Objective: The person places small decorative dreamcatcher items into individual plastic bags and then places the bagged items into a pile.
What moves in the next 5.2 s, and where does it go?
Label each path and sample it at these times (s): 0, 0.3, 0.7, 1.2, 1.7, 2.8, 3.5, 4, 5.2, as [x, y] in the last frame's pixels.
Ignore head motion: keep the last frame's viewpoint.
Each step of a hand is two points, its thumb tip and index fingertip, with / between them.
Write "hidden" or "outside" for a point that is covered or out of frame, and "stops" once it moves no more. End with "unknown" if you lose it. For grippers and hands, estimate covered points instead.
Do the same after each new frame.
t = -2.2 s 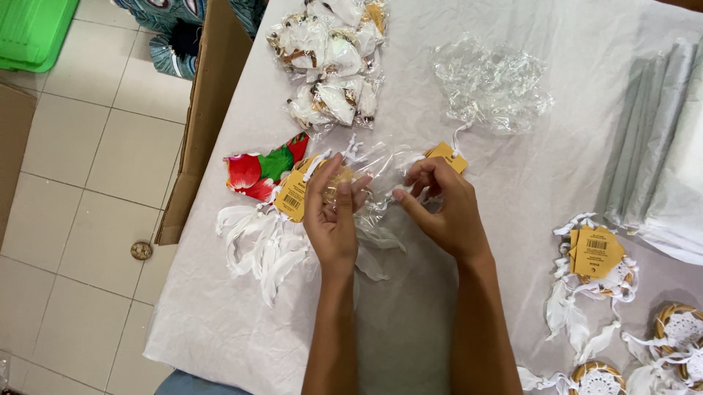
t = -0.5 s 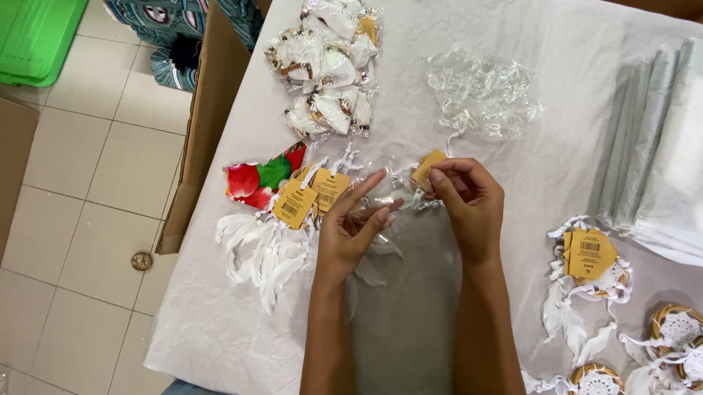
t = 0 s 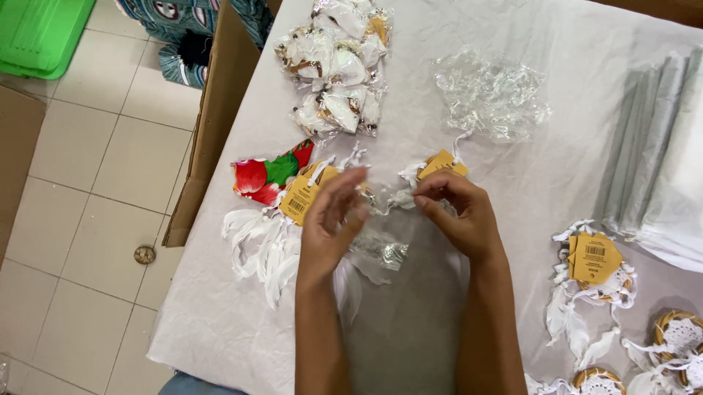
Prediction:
small clear plastic bag: [387, 225] [382, 233] [393, 231] [396, 236] [401, 229] stops
left hand: [370, 211]/[356, 170] [385, 238]/[374, 179] [377, 202]/[360, 172] [368, 193]/[368, 189] [378, 200]/[394, 196] [385, 203]/[396, 192] [375, 202]/[385, 199] [381, 200]/[388, 189] [380, 208]/[396, 215]
right hand: [416, 198]/[419, 190] [419, 189]/[416, 183] [414, 192]/[414, 181] [414, 191]/[421, 182] [416, 187]/[427, 182] [416, 197]/[417, 188] [417, 195]/[409, 193] [426, 190]/[410, 187] [422, 185]/[413, 192]

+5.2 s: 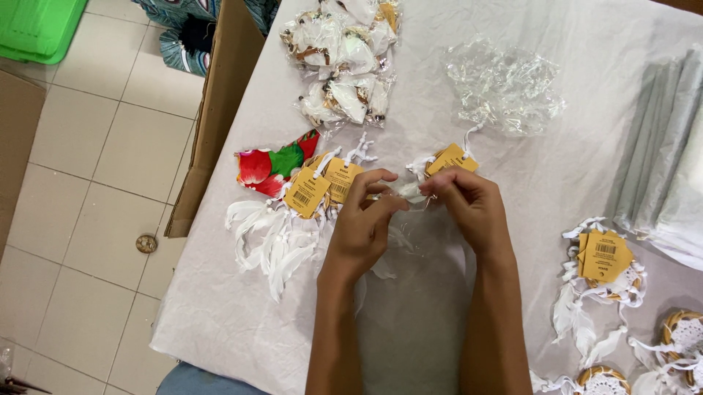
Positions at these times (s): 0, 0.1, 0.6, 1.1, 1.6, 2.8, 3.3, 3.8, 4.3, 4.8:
small clear plastic bag: [409, 222] [408, 221] [403, 228] [403, 233] [402, 233] [408, 189] [412, 187] [406, 184] [391, 175] [396, 182]
left hand: [388, 203]/[405, 211] [387, 202]/[403, 210] [378, 198]/[395, 202] [392, 194]/[387, 193] [389, 189]/[385, 187] [429, 203]/[392, 155] [420, 213]/[406, 171] [415, 215]/[409, 176] [398, 188]/[385, 175] [390, 188]/[390, 181]
right hand: [432, 180]/[422, 187] [420, 191]/[424, 186] [422, 196]/[412, 192] [417, 200]/[408, 197] [418, 200]/[410, 194] [425, 182]/[427, 168] [428, 183]/[425, 165] [424, 184]/[422, 160] [405, 193]/[411, 162] [415, 186]/[414, 164]

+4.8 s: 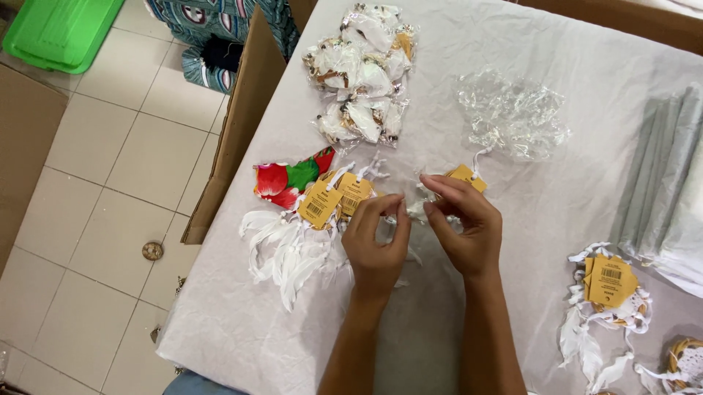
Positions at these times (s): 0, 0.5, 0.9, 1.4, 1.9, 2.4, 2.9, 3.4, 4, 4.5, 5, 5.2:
small clear plastic bag: [409, 197] [412, 196] [417, 199] [429, 200] [431, 206] [417, 212] [411, 213] [408, 214] [408, 215] [413, 199] [391, 198] [403, 201]
white feather dreamcatcher with yellow tag: [465, 181] [465, 181] [465, 181] [465, 181] [465, 181] [465, 181] [459, 188] [451, 196] [461, 194] [469, 182] [446, 195] [464, 189]
left hand: [404, 203]/[404, 196] [401, 208]/[411, 197] [405, 203]/[412, 186] [419, 208]/[423, 190] [424, 227]/[423, 180] [429, 215]/[406, 180] [419, 214]/[403, 182] [417, 213]/[403, 181] [417, 212]/[404, 181] [423, 201]/[407, 173] [428, 201]/[416, 178] [427, 213]/[413, 171]
right hand: [427, 202]/[426, 182] [438, 202]/[421, 185] [439, 201]/[422, 184] [438, 194]/[434, 184] [421, 210]/[435, 178] [419, 218]/[413, 203] [443, 198]/[478, 162] [431, 214]/[466, 181] [466, 195]/[473, 178] [477, 186]/[497, 179] [445, 194]/[461, 188] [465, 189]/[482, 180]

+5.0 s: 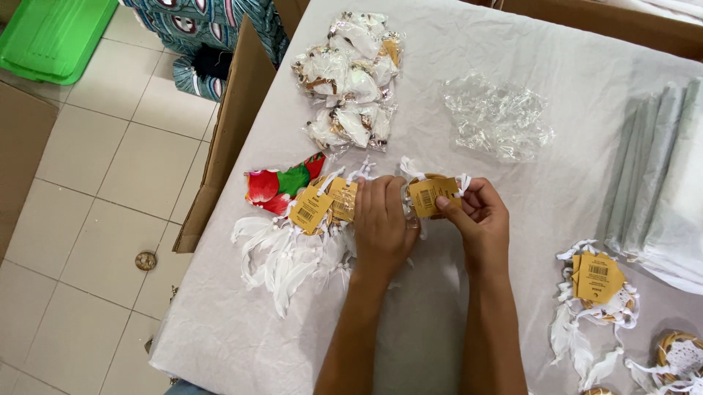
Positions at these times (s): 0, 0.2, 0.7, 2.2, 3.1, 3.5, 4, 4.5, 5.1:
small clear plastic bag: [379, 201] [391, 203] [391, 211] [412, 204] stops
white feather dreamcatcher with yellow tag: [434, 196] [452, 190] [485, 181] [456, 203] [468, 206] [470, 196] [464, 191] [494, 184] [479, 189]
left hand: [418, 203]/[405, 181] [417, 215]/[402, 173] [435, 217]/[407, 182] [440, 191]/[431, 196] [484, 215]/[472, 166] [445, 211]/[451, 167] [430, 188]/[426, 180] [465, 218]/[455, 207] [438, 205]/[438, 185]
right hand: [433, 196]/[449, 190] [453, 190]/[469, 181] [487, 186]/[505, 183] [474, 192]/[463, 204] [486, 192]/[471, 210] [491, 187]/[467, 186] [479, 187]/[482, 178] [503, 182]/[508, 176] [487, 185]/[487, 177]

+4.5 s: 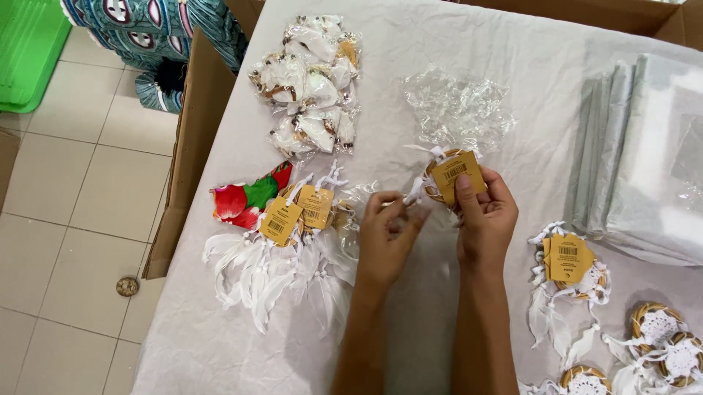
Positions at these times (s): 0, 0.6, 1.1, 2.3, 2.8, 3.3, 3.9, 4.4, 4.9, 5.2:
small clear plastic bag: [356, 214] [356, 214] [356, 214] [356, 214] [356, 214] [387, 207] [377, 211] stops
white feather dreamcatcher with yellow tag: [454, 178] [439, 184] [434, 184] [438, 193] [475, 176] [474, 175] [445, 185] [424, 209] [418, 213] [420, 214]
left hand: [429, 214]/[420, 204] [402, 204]/[400, 184] [390, 194]/[395, 188] [404, 198]/[409, 200] [398, 217]/[384, 180] [395, 238]/[390, 178] [395, 228]/[392, 191] [398, 233]/[391, 191] [397, 240]/[403, 191] [397, 235]/[404, 177]
right hand: [463, 175]/[468, 169] [447, 180]/[448, 172] [442, 182]/[448, 172] [441, 188]/[443, 178] [484, 172]/[485, 169] [483, 170]/[483, 168] [451, 180]/[458, 171] [424, 205]/[431, 194] [415, 213]/[417, 202] [413, 212]/[417, 200]

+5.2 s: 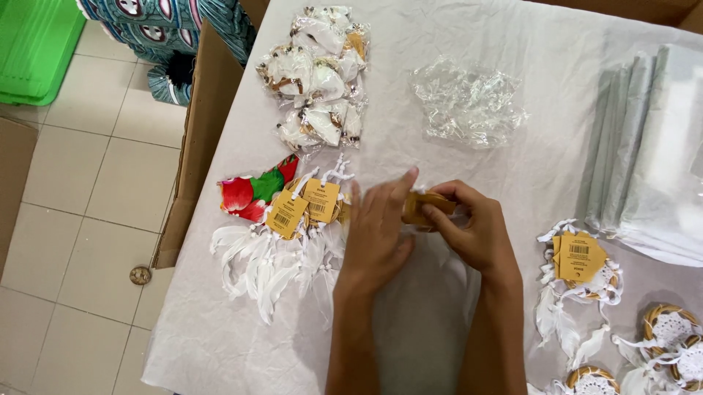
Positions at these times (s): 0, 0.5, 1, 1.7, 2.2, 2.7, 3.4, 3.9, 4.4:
small clear plastic bag: [384, 208] [359, 176] [356, 182] [353, 178] [369, 180] [363, 177] [368, 180] [366, 180] [360, 180]
white feather dreamcatcher with yellow tag: [427, 208] [412, 194] [401, 199] [397, 190] [392, 185] [383, 179] [370, 180] [364, 178] [364, 179]
left hand: [404, 230]/[411, 171] [354, 179]/[370, 162] [343, 181]/[364, 156] [367, 177]/[371, 157] [383, 175]/[384, 176] [382, 175]/[380, 167] [389, 179]/[379, 159] [387, 179]/[384, 158] [388, 178]/[396, 164]
right hand: [420, 206]/[425, 195] [417, 190]/[429, 182] [403, 195]/[413, 183] [410, 190]/[416, 175] [408, 189]/[423, 187] [408, 189]/[417, 182] [398, 196]/[400, 186] [404, 192]/[416, 181] [402, 198]/[395, 194]

